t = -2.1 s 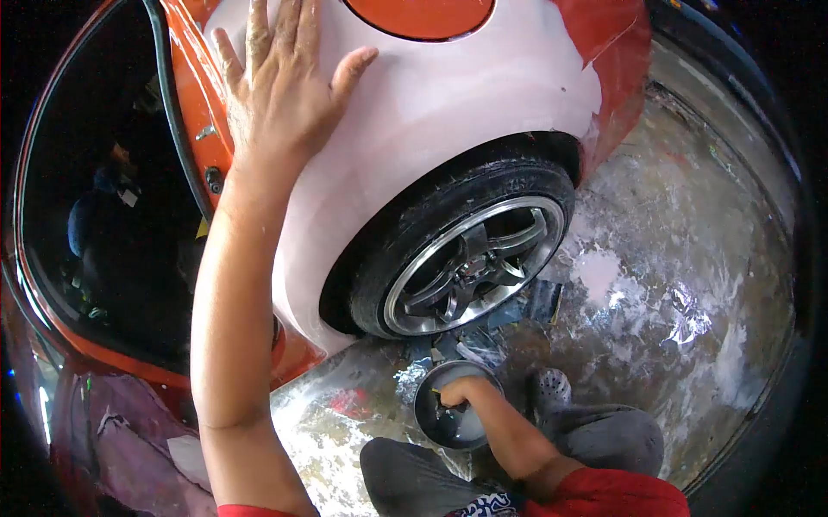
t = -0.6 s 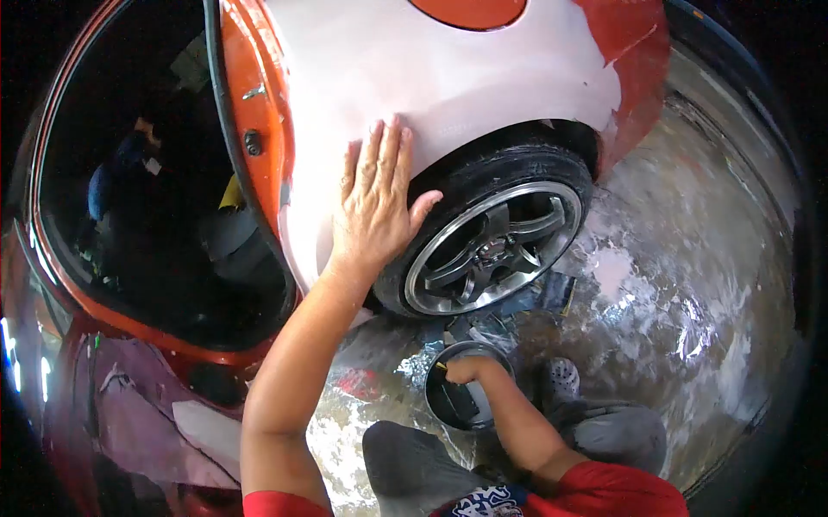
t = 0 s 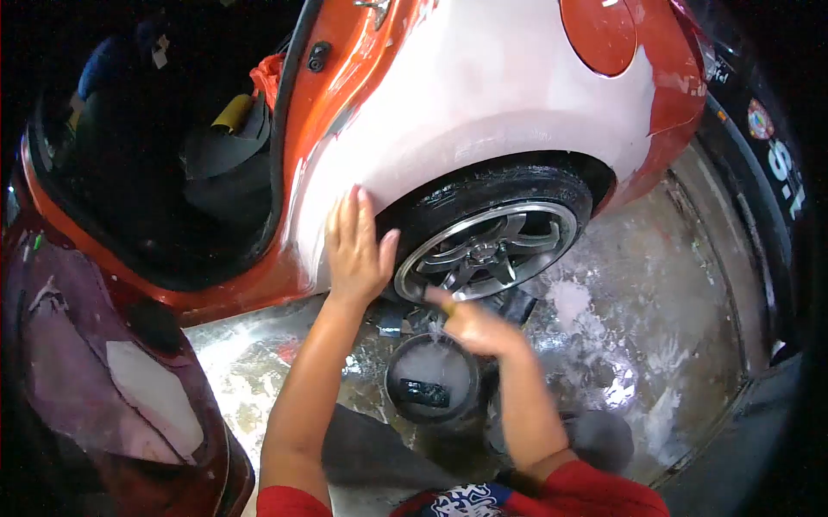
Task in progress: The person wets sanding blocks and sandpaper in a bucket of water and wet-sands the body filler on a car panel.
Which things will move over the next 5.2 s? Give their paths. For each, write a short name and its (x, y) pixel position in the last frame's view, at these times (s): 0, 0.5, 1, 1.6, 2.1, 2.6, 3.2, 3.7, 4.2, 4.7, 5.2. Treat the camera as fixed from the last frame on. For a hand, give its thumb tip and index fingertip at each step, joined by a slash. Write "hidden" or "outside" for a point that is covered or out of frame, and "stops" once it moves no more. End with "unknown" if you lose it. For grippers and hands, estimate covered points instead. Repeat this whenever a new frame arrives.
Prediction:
yellow sanding block wrapped in dark sandpaper: (446, 308) (415, 120) (370, 179) (547, 123) (574, 127) (525, 125) (360, 217) (367, 193) (644, 120) (384, 148) (628, 139)
left hand: (395, 231)/(365, 191) (377, 327)/(362, 308) (392, 330)/(378, 315) (406, 346)/(394, 338) stops
right hand: (448, 326)/(428, 295) (376, 168)/(394, 110) (349, 223)/(357, 165) (502, 149)/(543, 110) (529, 142)/(574, 113) (484, 152)/(524, 115) (377, 238)/(348, 203) (386, 231)/(353, 174) (621, 128)/(647, 99) (399, 182)/(372, 138) (617, 162)/(630, 127)

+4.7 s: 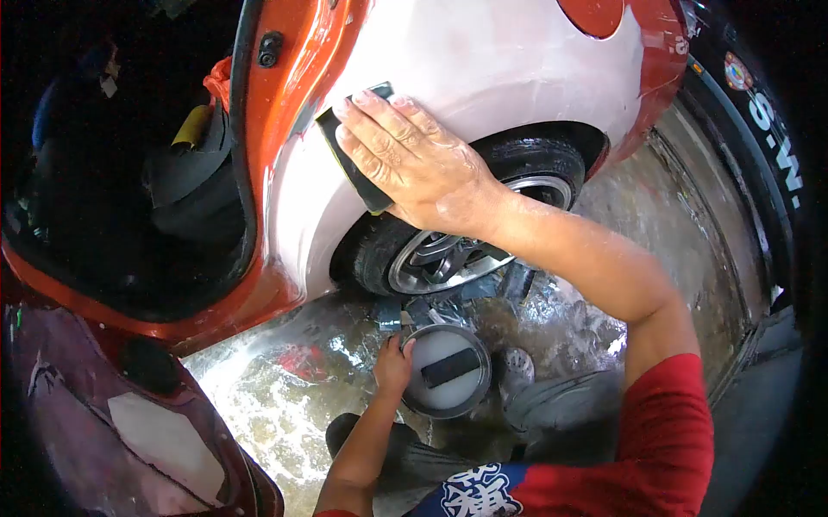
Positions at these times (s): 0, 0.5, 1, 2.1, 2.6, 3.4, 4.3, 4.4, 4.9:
yellow sanding block wrapped in dark sandpaper: (358, 145) (623, 104) (589, 94) (569, 125) (572, 128) (549, 127) (620, 152) (623, 165) (623, 132)
right hand: (381, 181)/(343, 135) (613, 128)/(624, 91) (546, 103)/(597, 90) (554, 105)/(576, 129) (566, 119)/(576, 126) (547, 104)/(560, 123) (629, 141)/(615, 131) (634, 159)/(613, 144) (608, 127)/(637, 128)

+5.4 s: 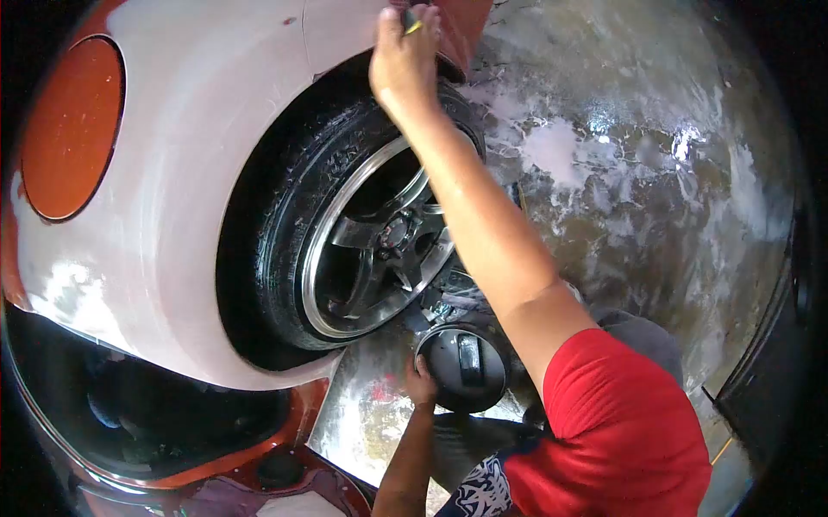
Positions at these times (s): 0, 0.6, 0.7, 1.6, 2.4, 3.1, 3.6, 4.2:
yellow sanding block wrapped in dark sandpaper: (409, 22) (318, 8) (316, 7) outside (197, 318) (322, 188) (250, 396) (328, 380)
right hand: (388, 4)/(425, 2) (288, 6)/outside outside (276, 6)/outside (209, 342)/(186, 256) (205, 256)/(230, 199) (242, 403)/(239, 370) (329, 399)/(318, 368)

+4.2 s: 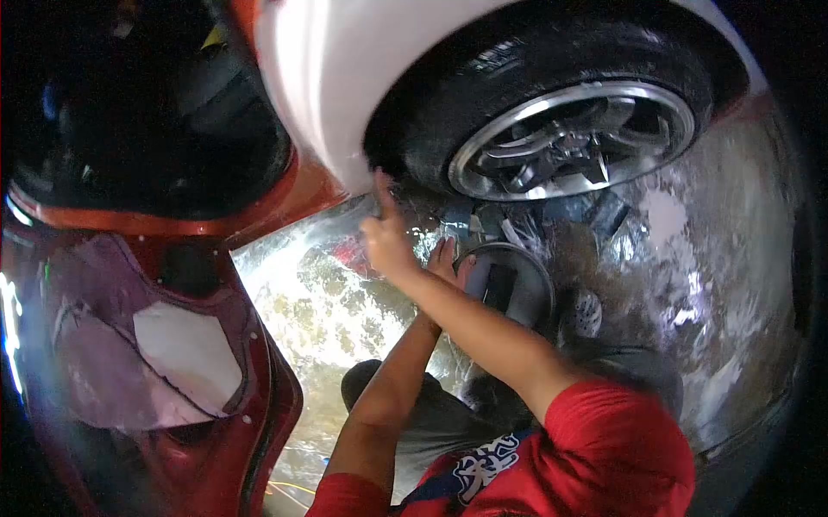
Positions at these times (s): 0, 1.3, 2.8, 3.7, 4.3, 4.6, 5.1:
yellow sanding block wrapped in dark sandpaper: (380, 200) hidden (355, 208) (314, 226) (298, 164) (314, 178) (312, 173)
left hand: (469, 258)/(449, 237) (497, 306)/(495, 306) (346, 207)/(341, 207) (308, 216)/(300, 222) (325, 174)/(299, 152) (330, 181)/(304, 159) (334, 186)/(306, 162)
right hand: (363, 224)/(377, 178) (519, 312)/(524, 305) (324, 15)/(253, 38) (328, 1)/(255, 32) (329, 10)/(255, 39) (334, 17)/(253, 41) (332, 25)/(251, 54)

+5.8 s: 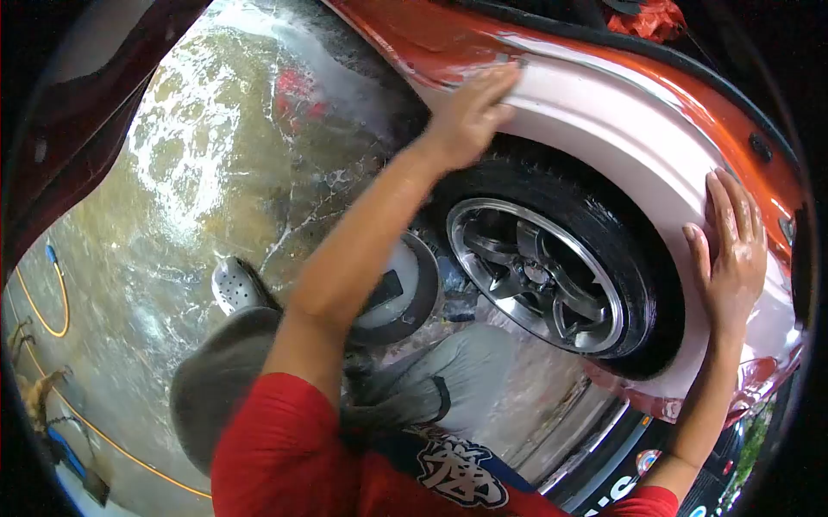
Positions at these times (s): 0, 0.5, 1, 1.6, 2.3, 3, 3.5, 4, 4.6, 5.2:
yellow sanding block wrapped in dark sandpaper: (507, 75) (534, 93) (599, 115) (669, 157) (712, 220) (474, 89) (492, 86) (627, 122) (506, 191) (611, 202)
left hand: (515, 114)/(527, 75) (535, 136)/(548, 95) (596, 173)/(621, 130) (674, 236)/(691, 180) (698, 263)/(729, 216) (479, 108)/(486, 77) (485, 108)/(489, 80) (617, 163)/(638, 116) (498, 202)/(511, 183) (497, 73)/(483, 59)
right hand: (703, 223)/(718, 175) (710, 224)/(723, 182) (768, 258)/(750, 207) (781, 256)/(756, 212) (766, 286)/(767, 257) (765, 293)/(767, 257) (762, 298)/(770, 254) (761, 305)/(769, 252) (603, 281)/(632, 226) (366, 276)/(370, 267)

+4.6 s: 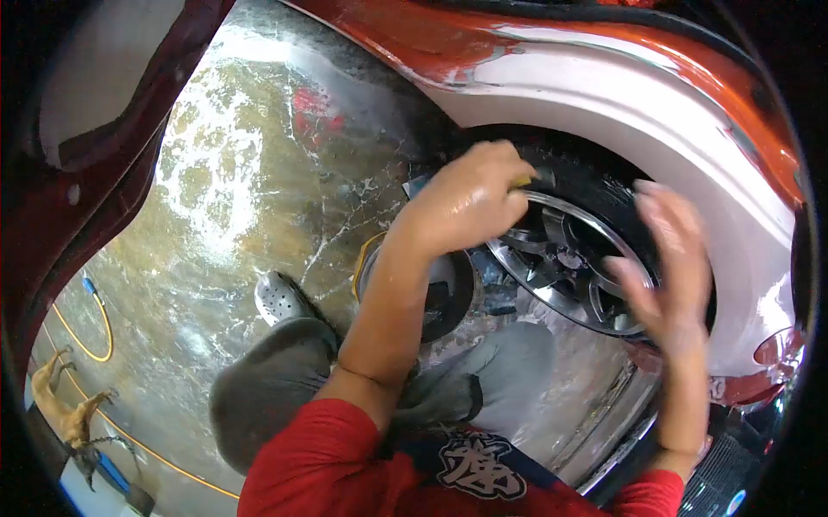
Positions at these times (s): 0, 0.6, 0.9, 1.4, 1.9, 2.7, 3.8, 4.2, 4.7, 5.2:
yellow sanding block wrapped in dark sandpaper: (520, 181) (621, 178) (671, 180) (741, 189) (745, 182) (764, 198) (783, 239) hidden hidden hidden
left hand: (513, 193)/(525, 172) (494, 68)/(479, 56) (497, 32)/(457, 17) (494, 31)/(446, 18) (484, 32)/(445, 16) (483, 28)/(448, 16) (487, 30)/(450, 11) unknown
right hand: (623, 258)/(641, 199) (403, 278)/(406, 269) (424, 284)/(419, 264) (758, 223)/(747, 182) (746, 204)/(748, 173) (766, 222)/(765, 198) (795, 267)/(795, 239) unknown

